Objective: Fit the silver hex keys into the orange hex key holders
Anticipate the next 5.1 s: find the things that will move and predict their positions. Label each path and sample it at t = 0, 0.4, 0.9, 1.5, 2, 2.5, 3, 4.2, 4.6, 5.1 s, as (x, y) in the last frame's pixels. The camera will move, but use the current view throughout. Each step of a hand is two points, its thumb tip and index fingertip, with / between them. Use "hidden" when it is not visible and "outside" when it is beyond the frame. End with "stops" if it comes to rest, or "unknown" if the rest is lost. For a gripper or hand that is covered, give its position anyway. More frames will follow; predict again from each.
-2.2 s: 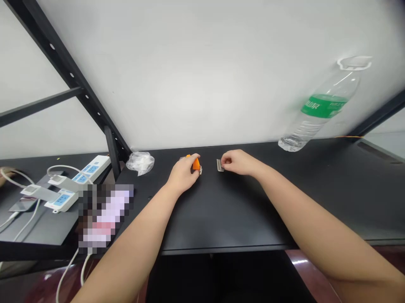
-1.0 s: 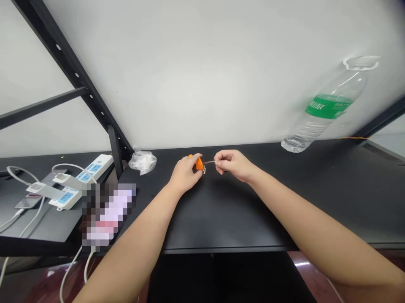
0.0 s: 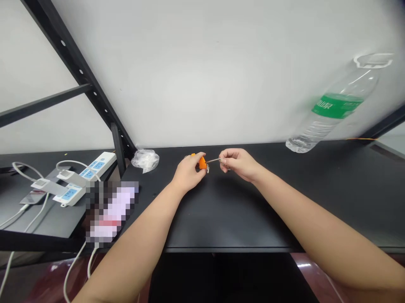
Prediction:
silver hex key: hidden hidden hidden hidden hidden hidden (226, 164) (211, 162) stops
right hand: (220, 162)/(223, 163) (221, 161)/(224, 163) (221, 164)/(223, 165) (211, 165)/(214, 170) (209, 164)/(219, 170) (210, 163)/(217, 169) (230, 169)/(229, 170) (218, 167)/(219, 168) (218, 163)/(220, 165) (217, 160)/(220, 164)

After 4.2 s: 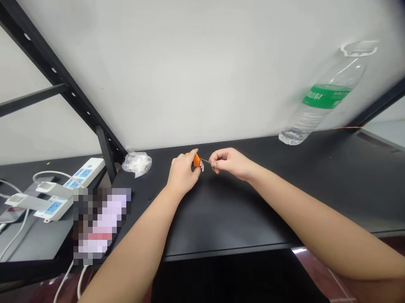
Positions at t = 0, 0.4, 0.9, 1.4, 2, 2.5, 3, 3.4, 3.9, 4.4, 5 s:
silver hex key: hidden hidden hidden hidden hidden hidden (220, 159) (208, 159) stops
left hand: (197, 167)/(198, 151) (198, 168)/(201, 153) (198, 168)/(200, 153) (199, 172)/(204, 157) stops
right hand: (214, 167)/(214, 167) (213, 163)/(215, 164) (211, 160)/(215, 163) (202, 165)/(211, 170) (227, 166)/(227, 166) (227, 169)/(228, 171) (223, 165)/(222, 165) (218, 162)/(216, 163) (218, 162)/(216, 163) (217, 162)/(215, 163) (215, 164)/(215, 167)

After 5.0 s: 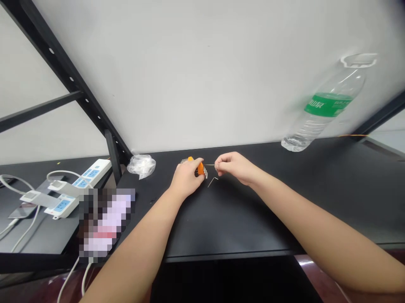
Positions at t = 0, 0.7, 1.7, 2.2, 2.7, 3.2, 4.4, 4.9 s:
silver hex key: (213, 181) (213, 181) (213, 181) (213, 181) (215, 177) (211, 164) (209, 165) (209, 167)
left hand: (201, 174)/(204, 161) (202, 175)/(205, 163) (205, 177)/(209, 172) (202, 175)/(208, 161) (202, 175)/(210, 168) (203, 174)/(205, 162) (204, 177)/(205, 168) (203, 176)/(204, 166)
right hand: (218, 168)/(218, 170) (216, 166)/(218, 168) (206, 167)/(215, 173) (215, 171)/(215, 174) (224, 183)/(224, 184) (217, 167)/(209, 168) (212, 165)/(208, 166) (209, 165)/(211, 165)

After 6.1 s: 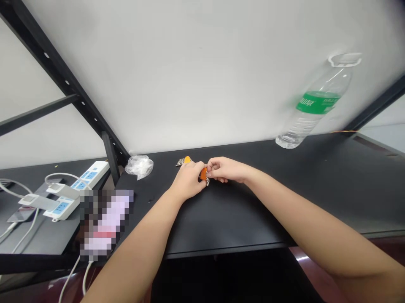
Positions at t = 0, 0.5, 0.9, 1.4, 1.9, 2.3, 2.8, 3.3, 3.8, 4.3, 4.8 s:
orange hex key holder: (204, 174) (203, 175) (201, 169) (202, 170) (202, 170) (201, 170) (202, 171) (201, 170) (201, 171) (200, 168) (200, 166)
silver hex key: hidden (225, 168) (212, 163) (209, 162) (207, 163) (207, 164) (208, 165) (206, 163) (206, 164) (205, 163) (203, 159)
left hand: (204, 180)/(208, 172) (204, 179)/(211, 165) (202, 177)/(205, 157) (203, 177)/(206, 164) (204, 177)/(205, 164) (203, 177)/(204, 164) (203, 178)/(206, 166) (203, 177)/(205, 165) (203, 177)/(205, 164) (202, 175)/(203, 162) (201, 173)/(202, 158)
right hand: (209, 174)/(212, 173) (231, 168)/(229, 169) (218, 168)/(214, 165) (209, 160)/(209, 160) (209, 162)/(210, 162) (212, 164)/(211, 165) (213, 164)/(211, 164) (210, 164)/(210, 165) (210, 164)/(211, 165) (210, 164)/(208, 166) (207, 162)/(202, 161)

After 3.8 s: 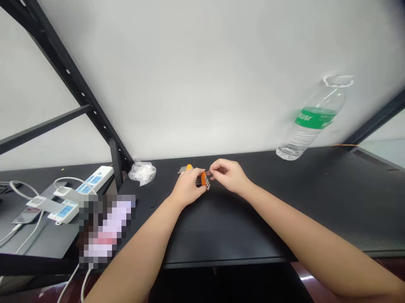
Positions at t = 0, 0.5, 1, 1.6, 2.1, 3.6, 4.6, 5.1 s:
orange hex key holder: (203, 179) (202, 177) (202, 175) (206, 180) (230, 161) (243, 164) stops
orange hex key holder: (189, 167) (189, 167) (189, 167) (190, 168) (190, 168) (201, 178) (203, 178) (201, 175)
bunch of silver hex keys: (182, 170) hidden hidden hidden hidden (198, 182) (199, 181) (198, 179)
left hand: (205, 186)/(207, 173) (204, 184)/(205, 171) (203, 181)/(204, 167) (205, 183)/(212, 169) (193, 176)/(191, 161) (202, 172)/(200, 171) (202, 173)/(201, 171) (204, 181)/(203, 172)
right hand: (212, 173)/(212, 173) (212, 173)/(210, 174) (209, 171)/(204, 170) (207, 174)/(205, 173) (226, 160)/(225, 160) (203, 171)/(202, 171) (204, 170)/(200, 170) (205, 175)/(204, 176)

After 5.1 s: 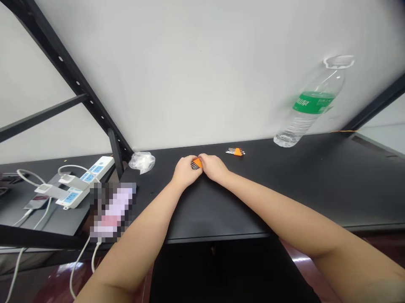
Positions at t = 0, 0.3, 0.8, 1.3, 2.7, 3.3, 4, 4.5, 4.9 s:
orange hex key holder: (197, 162) (197, 165) (194, 167) (191, 167) (188, 163) stops
bunch of silver hex keys: (194, 167) (201, 164) (201, 164) (203, 163) (205, 164) (204, 170) stops
left hand: (200, 169)/(200, 160) (201, 171)/(199, 163) (199, 173)/(195, 165) (197, 174)/(192, 166) (189, 169)/(189, 158) (191, 169)/(191, 159) stops
right hand: (201, 163)/(200, 164) (206, 164)/(204, 164) (206, 164)/(206, 165) (211, 158)/(210, 161) (211, 166)/(208, 163) (207, 173)/(212, 173) stops

